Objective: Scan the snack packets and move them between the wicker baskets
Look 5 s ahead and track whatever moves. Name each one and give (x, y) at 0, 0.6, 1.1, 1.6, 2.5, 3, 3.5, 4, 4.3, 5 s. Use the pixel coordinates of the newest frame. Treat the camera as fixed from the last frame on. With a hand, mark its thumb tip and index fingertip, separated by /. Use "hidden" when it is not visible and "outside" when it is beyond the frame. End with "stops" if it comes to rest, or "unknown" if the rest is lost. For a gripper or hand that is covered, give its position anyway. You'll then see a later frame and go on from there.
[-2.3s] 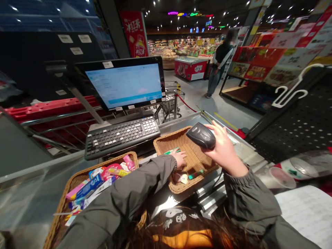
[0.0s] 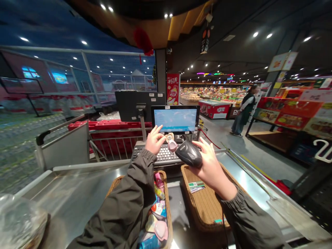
black barcode scanner: (189, 154) (186, 162) (182, 177) (186, 179) (239, 172) (235, 168) (229, 166) (232, 165) stops
small packet with round pink item: (172, 143) (168, 147) (158, 170) (159, 187) stops
teal, pink and green pack: (220, 221) (220, 221) (220, 221) (220, 221) (220, 221) (223, 223) (224, 214) (224, 204) (221, 205) (215, 195)
left hand: (165, 138)/(165, 142) (161, 141)/(161, 146) (153, 162)/(151, 167) (153, 182)/(152, 187) (210, 201)/(210, 194) (217, 224)/(217, 213) (219, 206)/(220, 199) (216, 200)/(216, 194) (217, 195)/(217, 193) (211, 190)/(209, 187)
right hand: (191, 164)/(187, 151) (189, 173)/(184, 158) (187, 188)/(182, 172) (192, 192)/(185, 175) (240, 181)/(237, 167) (236, 177)/(233, 165) (231, 174)/(228, 164) (234, 174)/(231, 162) stops

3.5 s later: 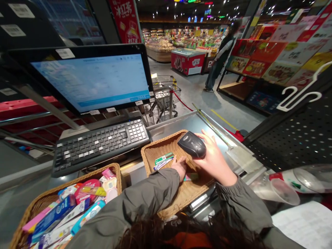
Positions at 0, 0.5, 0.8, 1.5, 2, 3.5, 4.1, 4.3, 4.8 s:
black barcode scanner: (192, 145) (195, 144) (197, 143) (198, 143) (197, 144) (94, 184) (63, 217) (52, 226) (44, 247)
teal, pink and green pack: (190, 178) (190, 169) (187, 171) (183, 163) (183, 163) (49, 144) (8, 175) (2, 195) (19, 245)
left hand: (185, 175)/(187, 167) (183, 170)/(183, 163) (184, 166)/(185, 161) (178, 161)/(176, 158) (180, 167)/(180, 160) (23, 164)/(13, 148) outside outside outside
right hand: (193, 155)/(190, 143) (197, 154)/(194, 140) (197, 153)/(195, 139) (199, 154)/(196, 141) (199, 153)/(196, 141) (108, 201)/(87, 179) (77, 234)/(54, 211) (67, 245)/(46, 222) outside/(41, 245)

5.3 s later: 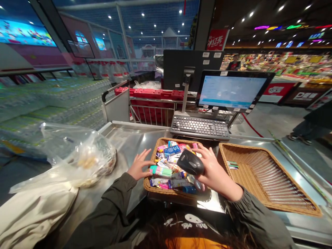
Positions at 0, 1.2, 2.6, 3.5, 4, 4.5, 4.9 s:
black barcode scanner: (190, 163) (301, 166) (295, 149) (292, 151) (302, 149) (263, 142) (249, 144)
teal, pink and green pack: (160, 172) (168, 166) (168, 166) (168, 166) (168, 166) hidden hidden
long white and blue packet: (233, 168) (233, 168) (239, 175) (243, 174) (255, 142) (234, 121) (226, 121)
left hand: (152, 172)/(154, 164) (235, 166)/(234, 162) (239, 168)/(237, 163) (241, 169)/(242, 170) (244, 139)/(242, 141) (223, 118)/(219, 124) (213, 118)/(210, 124)
right hand: (198, 173)/(189, 159) (301, 177)/(299, 161) (293, 158)/(293, 145) (292, 161)/(293, 145) (298, 157)/(304, 143) (268, 151)/(264, 140) (255, 153)/(249, 142)

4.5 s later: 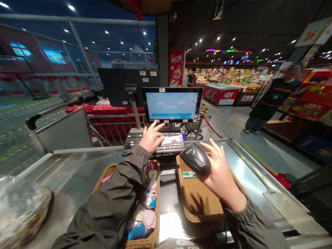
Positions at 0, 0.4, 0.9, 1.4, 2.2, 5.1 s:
black barcode scanner: (196, 159) (183, 164) (173, 170) (162, 179) (161, 187) (217, 157)
long white and blue packet: (173, 139) (165, 141) (154, 144) (139, 160) (127, 190) (118, 190)
slim green and white packet: (189, 174) (189, 174) hidden hidden hidden (199, 180)
left hand: (164, 138)/(162, 144) (153, 140)/(152, 145) (142, 144)/(141, 149) (128, 158)/(127, 164) (119, 189)/(120, 187) (201, 190)/(197, 178)
right hand: (200, 169)/(196, 157) (188, 174)/(183, 163) (179, 180)/(172, 167) (169, 191)/(162, 177) (166, 200)/(160, 185) (220, 166)/(217, 158)

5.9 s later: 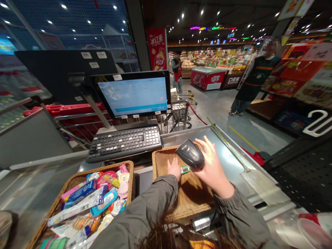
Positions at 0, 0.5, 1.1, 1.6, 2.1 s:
black barcode scanner: (190, 155) (192, 158) (140, 180) (127, 185) (121, 192)
slim green and white packet: (179, 167) (170, 152) (122, 145) (111, 152) (106, 154)
right hand: (193, 165)/(190, 154) (195, 171)/(192, 156) (143, 191)/(138, 173) (131, 197)/(126, 179) (126, 206)/(121, 186)

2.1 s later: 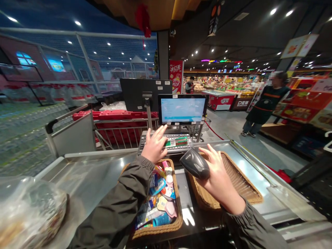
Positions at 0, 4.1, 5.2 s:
black barcode scanner: (195, 164) (214, 189) (211, 190)
wicker basket full of packets: (154, 198) (154, 198) (178, 195)
nearly empty wicker basket: (223, 181) hidden (109, 218)
slim green and white packet: (176, 142) (219, 170) (219, 170)
right hand: (200, 173)/(194, 160) (210, 200)/(211, 195) (211, 197)/(212, 191)

